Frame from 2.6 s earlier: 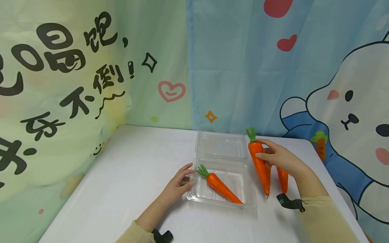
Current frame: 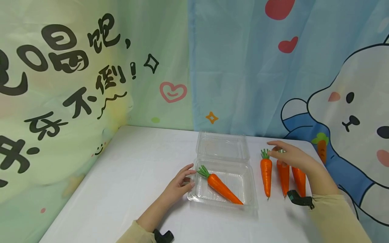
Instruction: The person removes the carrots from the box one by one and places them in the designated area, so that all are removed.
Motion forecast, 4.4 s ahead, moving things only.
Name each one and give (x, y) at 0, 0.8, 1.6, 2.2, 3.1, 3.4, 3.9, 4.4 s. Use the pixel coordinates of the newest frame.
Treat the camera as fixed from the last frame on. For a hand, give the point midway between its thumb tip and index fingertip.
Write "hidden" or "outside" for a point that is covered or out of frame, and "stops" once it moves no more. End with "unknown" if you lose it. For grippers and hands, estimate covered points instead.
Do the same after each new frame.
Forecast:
orange toy carrot with green top: (221, 188) (221, 188) (221, 187) (220, 187) (229, 170) (251, 160) (308, 162) hidden
right hand: (269, 149) (228, 163) (215, 175) (215, 177) (230, 156) (254, 147) (308, 148) unknown

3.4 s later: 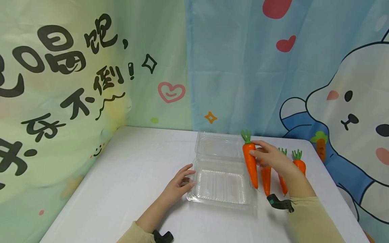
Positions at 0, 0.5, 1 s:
orange toy carrot with green top: (250, 159) (307, 161) hidden
right hand: (253, 146) (307, 147) unknown

